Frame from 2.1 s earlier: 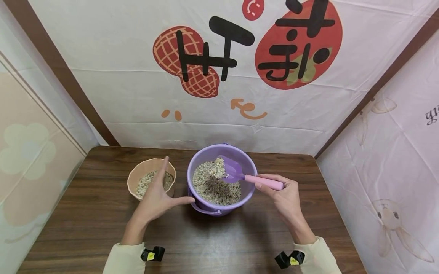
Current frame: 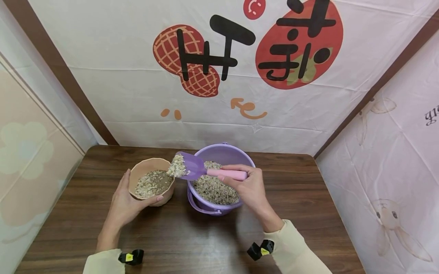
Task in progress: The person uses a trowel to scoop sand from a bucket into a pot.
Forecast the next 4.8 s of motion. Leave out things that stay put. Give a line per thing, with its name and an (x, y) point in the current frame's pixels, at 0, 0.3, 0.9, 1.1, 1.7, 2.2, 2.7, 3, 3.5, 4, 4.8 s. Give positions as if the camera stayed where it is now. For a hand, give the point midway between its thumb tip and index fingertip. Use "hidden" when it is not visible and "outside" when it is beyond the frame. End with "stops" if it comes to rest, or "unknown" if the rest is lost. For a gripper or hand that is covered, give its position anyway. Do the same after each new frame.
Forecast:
purple trowel with pink handle: (204, 170) (190, 168) (175, 167) (173, 166) (172, 163) (174, 163) (188, 162) (202, 162) (225, 168) (240, 176) (242, 177)
right hand: (211, 173) (195, 169) (175, 166) (171, 164) (169, 164) (172, 164) (189, 164) (206, 164) (230, 171) (244, 178) (245, 180)

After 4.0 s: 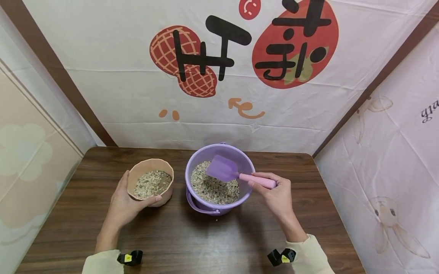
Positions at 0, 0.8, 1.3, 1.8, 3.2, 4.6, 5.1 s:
purple trowel with pink handle: (238, 175) (240, 177) (240, 177) (240, 177) (235, 180) (223, 178) (223, 177)
right hand: (241, 178) (243, 179) (243, 180) (243, 180) (232, 177) (224, 176) (225, 174)

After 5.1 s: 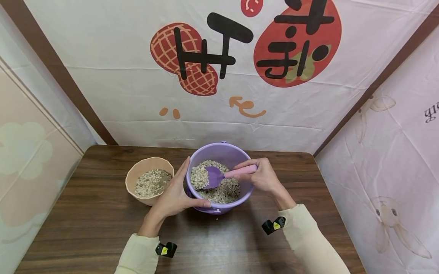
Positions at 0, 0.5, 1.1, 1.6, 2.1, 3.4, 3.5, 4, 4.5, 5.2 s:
purple trowel with pink handle: (224, 176) (227, 173) (238, 173) (239, 176) (238, 177) (234, 175) (232, 173) (205, 166) (188, 164) (178, 166)
right hand: (226, 173) (230, 173) (243, 175) (245, 180) (244, 180) (240, 178) (238, 176) (211, 167) (191, 164) (178, 164)

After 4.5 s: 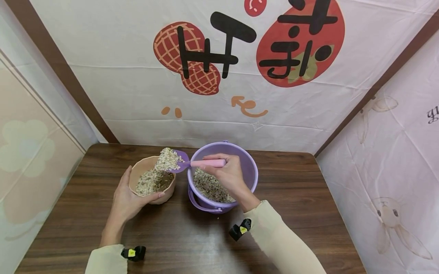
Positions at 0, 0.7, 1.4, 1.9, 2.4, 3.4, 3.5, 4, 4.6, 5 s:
purple trowel with pink handle: (190, 163) (180, 165) (182, 166) (183, 167) (184, 168) (221, 166) (226, 166) (240, 172) (241, 174) (241, 175)
right hand: (193, 163) (180, 163) (177, 163) (180, 164) (177, 165) (225, 167) (230, 169) (244, 175) stops

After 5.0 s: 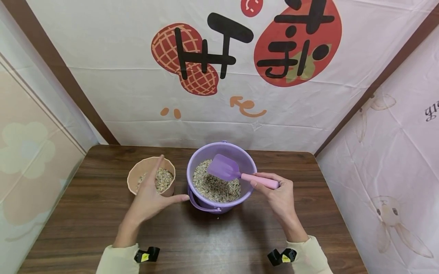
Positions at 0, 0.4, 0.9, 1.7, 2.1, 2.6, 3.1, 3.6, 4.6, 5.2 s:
purple trowel with pink handle: (240, 175) (240, 175) (242, 180) (240, 185) (235, 185) (229, 182) (224, 178) (224, 174) (235, 168) (233, 171)
left hand: (166, 175) (186, 179) (190, 179) unknown
right hand: (244, 178) (244, 178) (245, 181) (236, 183) (234, 183) (228, 180) (225, 176) (227, 173) (240, 171) (238, 174)

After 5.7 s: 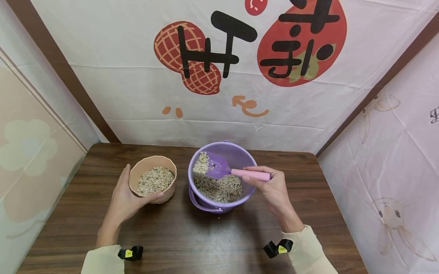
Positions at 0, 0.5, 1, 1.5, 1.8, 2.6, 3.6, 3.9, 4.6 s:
purple trowel with pink handle: (230, 170) (203, 170) (186, 174) (178, 176) (177, 175) (179, 171) (224, 164) (237, 171) (244, 174)
right hand: (235, 172) (209, 170) (188, 171) (178, 173) (176, 173) (176, 171) (227, 167) (241, 174) (247, 176)

